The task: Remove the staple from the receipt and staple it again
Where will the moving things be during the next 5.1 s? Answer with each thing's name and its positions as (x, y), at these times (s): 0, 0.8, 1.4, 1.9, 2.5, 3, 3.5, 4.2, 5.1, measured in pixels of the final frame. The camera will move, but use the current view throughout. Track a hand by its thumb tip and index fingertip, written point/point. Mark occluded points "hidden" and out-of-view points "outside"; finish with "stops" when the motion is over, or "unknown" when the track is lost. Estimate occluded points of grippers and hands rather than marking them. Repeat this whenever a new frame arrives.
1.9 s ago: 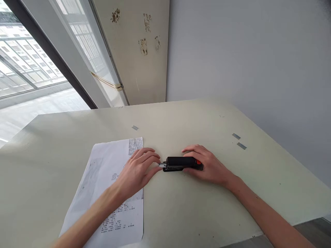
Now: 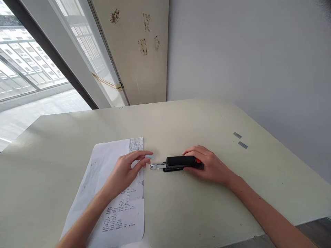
black stapler with orange button: (183, 163) (183, 163) (183, 163) (183, 163) (182, 163) (182, 166) (179, 173) stops
printed paper receipt: (109, 193) (109, 193) (109, 193) (109, 193) (109, 193) (109, 193) (109, 193) (109, 193) (114, 205)
strip of staples: (151, 157) (155, 165) (155, 166) (155, 165) (156, 166) (158, 176) hidden hidden hidden
left hand: (148, 157)/(152, 155) (153, 167)/(155, 167) (153, 167)/(155, 166) (152, 166)/(155, 165) (153, 167)/(156, 166) (153, 179)/(152, 180) (163, 181)/(159, 180) (164, 176)/(159, 174) (129, 146)/(123, 149)
right hand: (186, 167)/(185, 161) (186, 167)/(184, 160) (186, 167)/(184, 160) (186, 167)/(184, 161) (186, 167)/(184, 161) (188, 167)/(184, 160) (184, 174)/(181, 166) stops

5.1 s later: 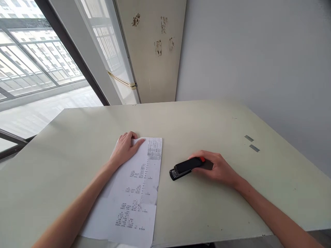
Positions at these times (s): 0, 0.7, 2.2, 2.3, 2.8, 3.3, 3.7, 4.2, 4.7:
black stapler with orange button: (188, 167) (192, 163) (183, 165) (182, 165) (181, 165) (180, 165) (180, 165) (180, 165) (191, 163)
printed paper receipt: (129, 189) (143, 202) (152, 202) (154, 201) (157, 200) (158, 199) (158, 199) (159, 199) (158, 196)
left hand: (143, 139)/(136, 142) (155, 148)/(149, 150) (169, 201)/(175, 178) (171, 201)/(176, 178) (174, 199)/(179, 176) stops
right hand: (193, 169)/(190, 162) (194, 165)/(193, 160) (175, 145)/(175, 143) (174, 146)/(173, 143) (173, 149)/(171, 145) (172, 150)/(172, 146) (172, 150)/(172, 146) (172, 151)/(171, 147) (171, 154)/(169, 146)

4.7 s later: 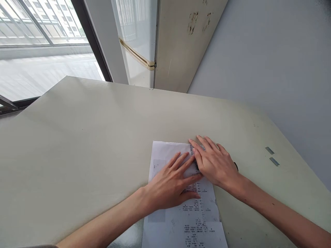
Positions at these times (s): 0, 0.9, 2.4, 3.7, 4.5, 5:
black stapler with orange button: (217, 165) (213, 165) (174, 138) (175, 142) (175, 145) (175, 145)
printed paper receipt: (181, 194) (170, 211) (240, 161) stops
strip of staples: hidden hidden hidden (154, 140) (153, 135) (152, 132)
left hand: (199, 199)/(204, 176) (215, 177)/(217, 159) (169, 145)/(166, 126) (144, 113)/(148, 121) (146, 121)/(157, 122) (149, 122)/(153, 124)
right hand: (195, 151)/(189, 142) (189, 233)/(180, 213) (204, 139)/(196, 134) (195, 139)/(186, 138) (188, 145)/(182, 148) (188, 146)/(181, 147)

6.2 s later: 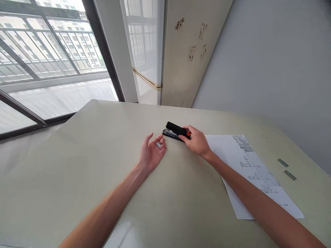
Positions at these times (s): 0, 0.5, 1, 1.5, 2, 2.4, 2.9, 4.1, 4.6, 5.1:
black stapler with orange button: (177, 132) (168, 126) (168, 122) stops
printed paper receipt: (250, 174) (250, 174) (250, 174) (250, 174) (250, 174) (250, 174) (250, 174) (247, 171) (222, 168) (208, 173)
strip of staples: (159, 145) (161, 146) (202, 150) (284, 167) (292, 171) stops
left hand: (154, 134)/(161, 135) (154, 134)/(165, 134) (162, 134)/(177, 139) (160, 132)/(172, 135) (165, 134)/(171, 135) (167, 135)/(170, 136) (166, 136)/(172, 136) (169, 139)/(171, 139) (186, 153)/(185, 151) (188, 163)/(190, 157)
right hand: (179, 135)/(180, 131) (172, 134)/(172, 129) (202, 152)/(199, 152) (282, 171)/(284, 172) (253, 166)/(247, 162) (237, 156)/(234, 158) (235, 157)/(233, 160) (254, 152)/(251, 152) (246, 154)/(234, 143) (265, 156)/(280, 152)

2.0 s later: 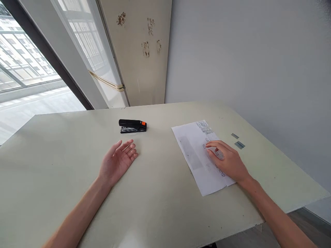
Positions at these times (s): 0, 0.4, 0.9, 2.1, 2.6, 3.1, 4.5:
printed paper receipt: (206, 156) (206, 156) (206, 156) (205, 157) (183, 161) (171, 170) (124, 198)
left hand: (123, 142)/(131, 141) (126, 142)/(130, 142) (126, 143)/(133, 142) (130, 146)/(132, 145) (145, 156)/(146, 154) (151, 165)/(153, 158) (126, 166)/(126, 150)
right hand: (210, 150)/(206, 148) (198, 144)/(197, 147) (197, 146)/(197, 149) (210, 137)/(209, 138) (202, 142)/(194, 134) (222, 138)/(232, 132) (156, 129)/(152, 125)

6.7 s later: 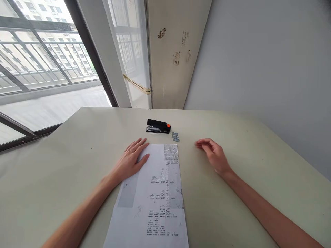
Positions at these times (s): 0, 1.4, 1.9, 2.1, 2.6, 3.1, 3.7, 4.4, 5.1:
black stapler with orange button: (158, 127) (158, 127) (158, 127) (158, 127) (159, 125) (192, 135) (214, 162) (210, 160) (208, 161)
left hand: (149, 157)/(150, 144) (149, 155)/(150, 142) (145, 147)/(146, 138) (146, 138)/(146, 129) (161, 124)/(158, 121) (195, 138)/(190, 132) (216, 166)/(214, 154) (184, 167)/(186, 153) (196, 164)/(195, 161)
right hand: (202, 144)/(199, 144) (209, 151)/(204, 153) (210, 151)/(205, 153) (210, 151)/(204, 152) (209, 151)/(204, 153) (217, 145)/(213, 144) (218, 140)/(214, 142) (218, 141)/(212, 143) (210, 151)/(206, 157)

